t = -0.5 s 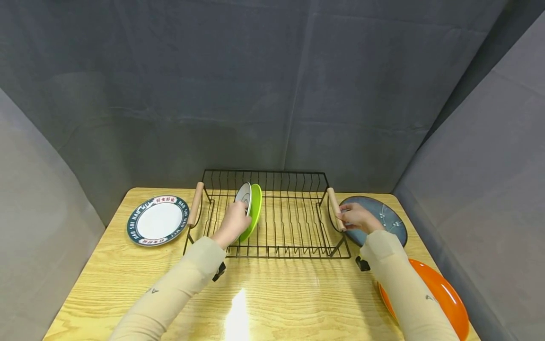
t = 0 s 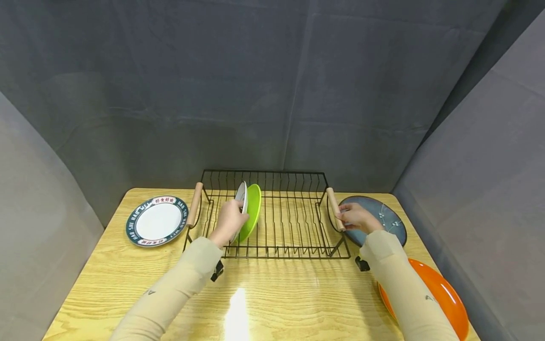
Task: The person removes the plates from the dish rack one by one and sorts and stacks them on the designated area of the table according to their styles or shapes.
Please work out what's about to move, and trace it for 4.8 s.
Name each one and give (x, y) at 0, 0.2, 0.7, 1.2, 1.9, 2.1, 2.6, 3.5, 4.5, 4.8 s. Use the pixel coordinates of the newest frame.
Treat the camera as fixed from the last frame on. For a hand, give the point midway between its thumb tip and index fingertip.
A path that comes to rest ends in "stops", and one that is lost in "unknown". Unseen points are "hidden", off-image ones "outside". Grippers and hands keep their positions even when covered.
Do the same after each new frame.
white plate with dark rim and characters: (240, 208) (238, 210) (232, 209) (219, 193) (181, 160) (173, 159) (155, 192) (155, 215) stops
left hand: (256, 212) (253, 210) (242, 200) (224, 187) (187, 167) (178, 175) (171, 205) (172, 229) (180, 237) (180, 238)

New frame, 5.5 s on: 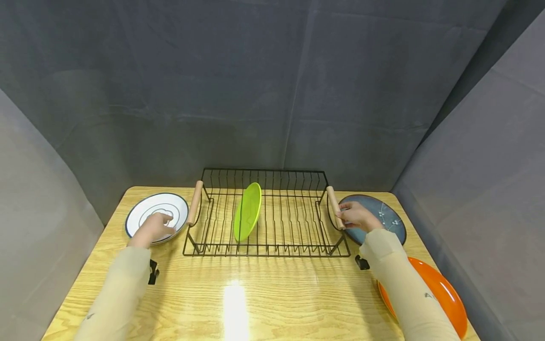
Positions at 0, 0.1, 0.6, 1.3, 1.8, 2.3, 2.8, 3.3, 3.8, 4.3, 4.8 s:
lime green plate: (248, 212) (248, 212) (248, 212) (248, 212) (248, 212) (250, 211) (250, 211) (247, 210) (239, 203) (226, 187) (201, 166)
left hand: (185, 223) (186, 216) (206, 187) (260, 199) (272, 209) (269, 208) (268, 207) (261, 201) (245, 189) (226, 177) (200, 166)

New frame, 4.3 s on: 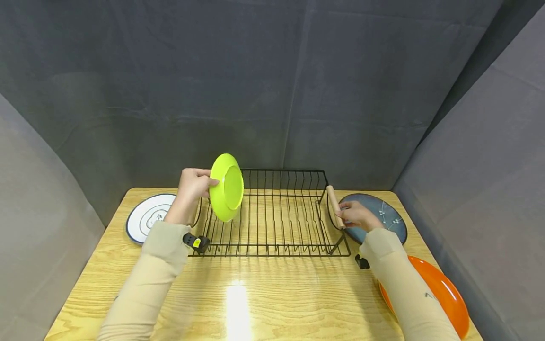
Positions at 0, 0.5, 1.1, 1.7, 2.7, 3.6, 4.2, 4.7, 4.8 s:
lime green plate: (227, 188) (201, 166) (158, 178) (130, 222) (106, 280) (112, 285) (115, 287) stops
left hand: (227, 177) (200, 167) (168, 195) (144, 238) (125, 292) (139, 303) (147, 307) (151, 309) (151, 310)

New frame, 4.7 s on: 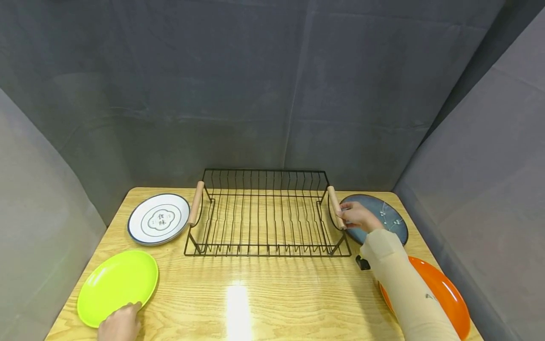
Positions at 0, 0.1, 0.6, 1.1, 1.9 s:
left hand: (151, 309) (152, 310) (152, 310) (163, 282) unknown

